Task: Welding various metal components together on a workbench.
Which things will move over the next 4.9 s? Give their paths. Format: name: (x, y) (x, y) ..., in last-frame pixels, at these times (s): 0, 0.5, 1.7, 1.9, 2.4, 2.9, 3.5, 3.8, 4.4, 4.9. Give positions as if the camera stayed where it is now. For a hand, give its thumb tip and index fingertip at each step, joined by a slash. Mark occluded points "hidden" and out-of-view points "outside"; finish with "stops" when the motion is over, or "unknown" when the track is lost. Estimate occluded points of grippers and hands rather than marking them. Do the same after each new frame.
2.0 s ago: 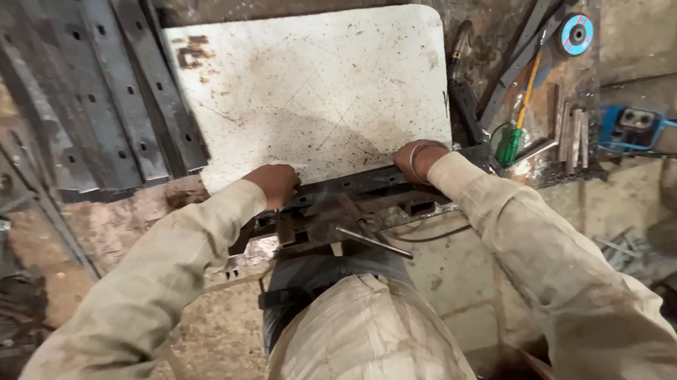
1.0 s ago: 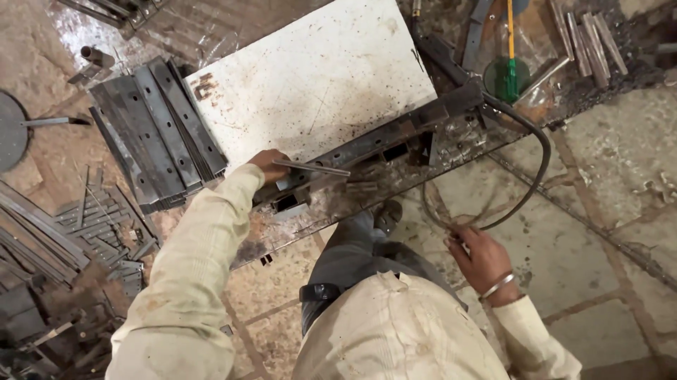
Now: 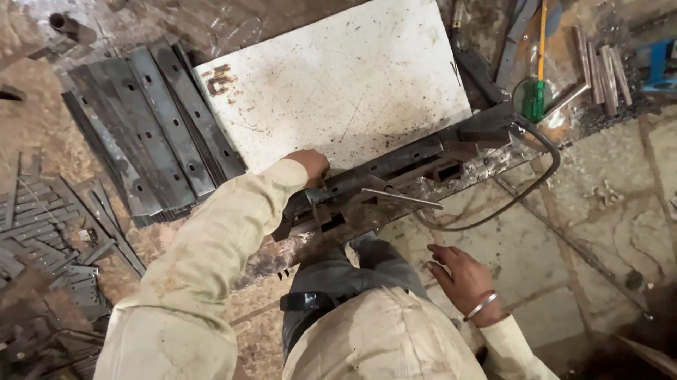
dark flat steel strip with holes: (370, 174) (368, 170) (387, 170) (389, 168) stops
left hand: (316, 182)/(320, 174) (331, 193)/(321, 178) (363, 175)/(368, 167) stops
right hand: (431, 265)/(431, 248) (393, 256)/(392, 241) (385, 212)/(413, 211) (385, 208)/(420, 205) (382, 205)/(408, 197) (364, 198)/(374, 183) (358, 192)/(371, 181) (365, 195)/(372, 182) (374, 191)/(377, 180) (396, 251)/(415, 236)

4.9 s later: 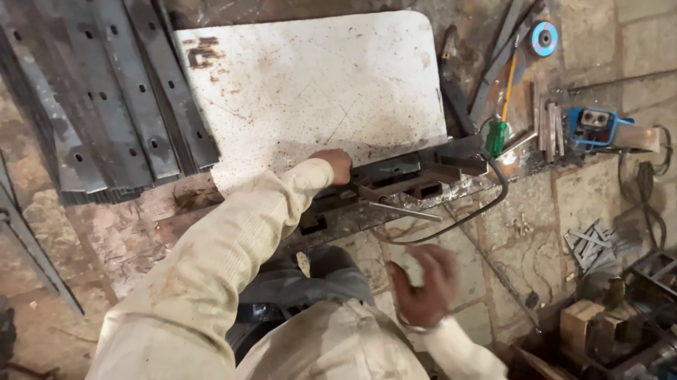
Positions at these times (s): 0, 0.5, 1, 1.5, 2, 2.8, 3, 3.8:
T-handle clamp screw: (402, 211) (410, 188) (402, 200) (405, 202) (404, 213) stops
right hand: (386, 260)/(408, 247) (396, 235)/(388, 236) (416, 231)/(404, 235) (412, 233)/(423, 209) (417, 216)/(431, 206) (344, 211)/(368, 202) (338, 200)/(352, 185) (339, 188)/(347, 181)

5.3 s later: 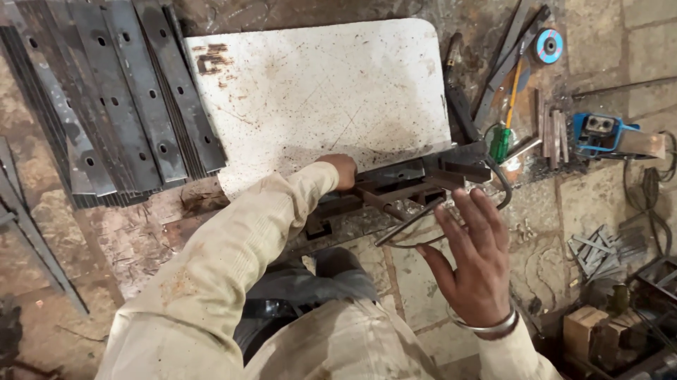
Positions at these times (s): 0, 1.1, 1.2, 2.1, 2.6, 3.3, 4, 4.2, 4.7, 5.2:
T-handle clamp screw: (410, 222) (416, 216) (418, 221) (410, 217) (401, 213) (387, 208) (365, 194) (345, 188) (346, 196) (294, 207)
left hand: (346, 182)/(341, 184) (352, 180)/(350, 179) (352, 180)/(351, 179) (352, 180)/(346, 183) (353, 179)/(352, 178) (362, 151)/(350, 141) (382, 222)/(368, 184) (362, 216)/(336, 173) (352, 223)/(335, 179) (307, 221)/(299, 213)
right hand: (419, 247)/(439, 205) (408, 235)/(430, 206) (427, 242)/(441, 212) (440, 217)/(406, 197) (388, 221)/(424, 221) (460, 249)/(466, 256) (472, 237)/(478, 232) (486, 225)/(490, 219) (500, 218)/(500, 212) (535, 154)/(549, 153)

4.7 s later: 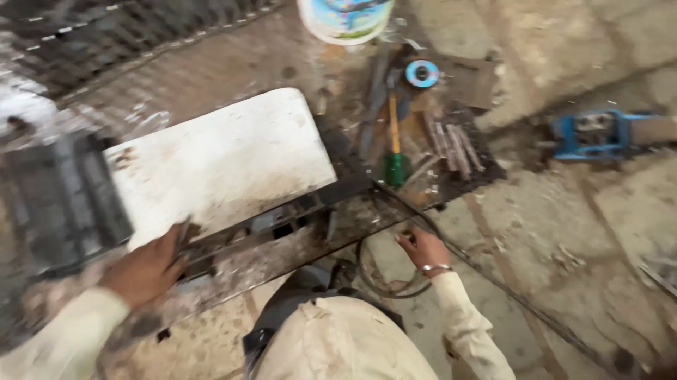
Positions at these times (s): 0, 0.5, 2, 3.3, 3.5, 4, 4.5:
T-handle clamp screw: (182, 239) (183, 258) (180, 253) stops
short shiny steel rod: hidden hidden (398, 205) (287, 214) (285, 215) (291, 214) (291, 215)
small steel angle piece: (329, 225) (329, 225) (329, 225) (329, 225) (329, 225) (331, 228) (341, 231)
left hand: (184, 261)/(173, 226) (190, 269)/(194, 264) (353, 278)/(343, 266) (297, 213)/(284, 216) (299, 213)/(272, 211) (301, 218)/(285, 216) (300, 219)/(285, 215)
right hand: (397, 240)/(405, 234) (442, 170)/(456, 165) (400, 231)/(394, 221) (403, 269)/(399, 256) (357, 251)/(349, 234) (346, 231)/(338, 224) (356, 231)/(344, 222)

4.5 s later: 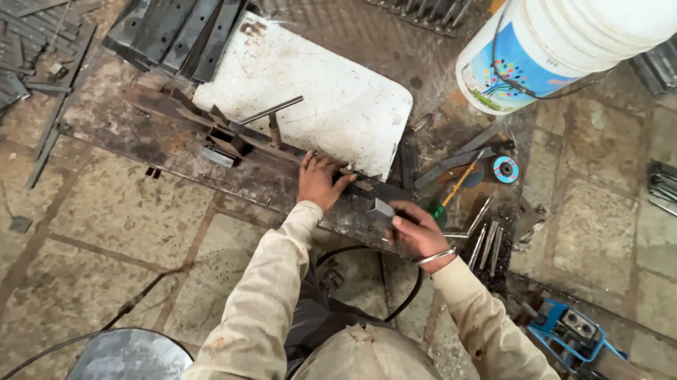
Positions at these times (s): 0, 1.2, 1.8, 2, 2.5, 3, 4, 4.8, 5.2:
small steel angle piece: (382, 211) (346, 168) (343, 168) (342, 166) (356, 160) stops
black welding torch with cable: (408, 164) (408, 164) (408, 164) (408, 164) (408, 164) (408, 164) (408, 164) (445, 173) (408, 278)
left hand: (354, 176)/(341, 165) (352, 180)/(339, 161) (352, 180)/(336, 160) (346, 180)/(339, 152) (354, 178)/(330, 160) (344, 188)/(322, 169) (340, 189)/(332, 158) (337, 186)/(328, 156) (339, 189)/(330, 163)
right hand: (397, 219)/(390, 207) (353, 173)/(352, 158) (353, 171)/(351, 149) (346, 178)/(351, 142) (398, 236)/(421, 215) (416, 219)/(433, 210) (438, 178)/(450, 167) (434, 188)/(454, 187) (397, 289)/(417, 283)

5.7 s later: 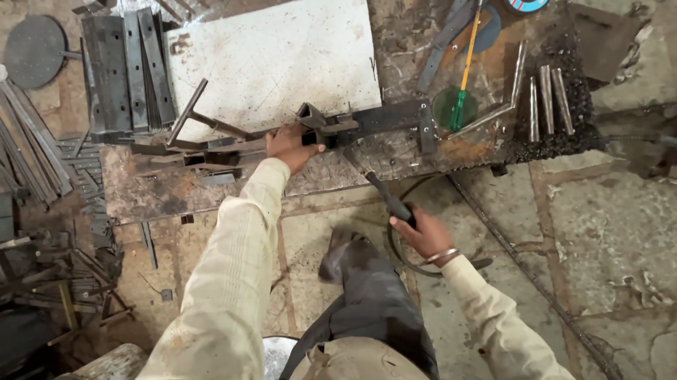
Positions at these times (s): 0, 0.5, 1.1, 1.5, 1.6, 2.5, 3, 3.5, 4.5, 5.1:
black welding torch with cable: (389, 198) (380, 182) (374, 176) (373, 174) (372, 173) (463, 182) (545, 83) outside (237, 46) (228, 52)
left hand: (323, 149)/(309, 131) (329, 146)/(308, 125) (333, 147)/(311, 128) (331, 148)/(319, 130) (329, 148)/(322, 130) (334, 154)/(313, 126) (391, 214)/(358, 159) (290, 219)/(290, 215) (286, 125)/(271, 113) (291, 128)/(280, 115)
right hand: (397, 222)/(404, 208) (381, 193)/(390, 190) (375, 188)/(388, 194) (373, 187)/(387, 195) (373, 186)/(386, 194) (473, 198)/(473, 207) unknown

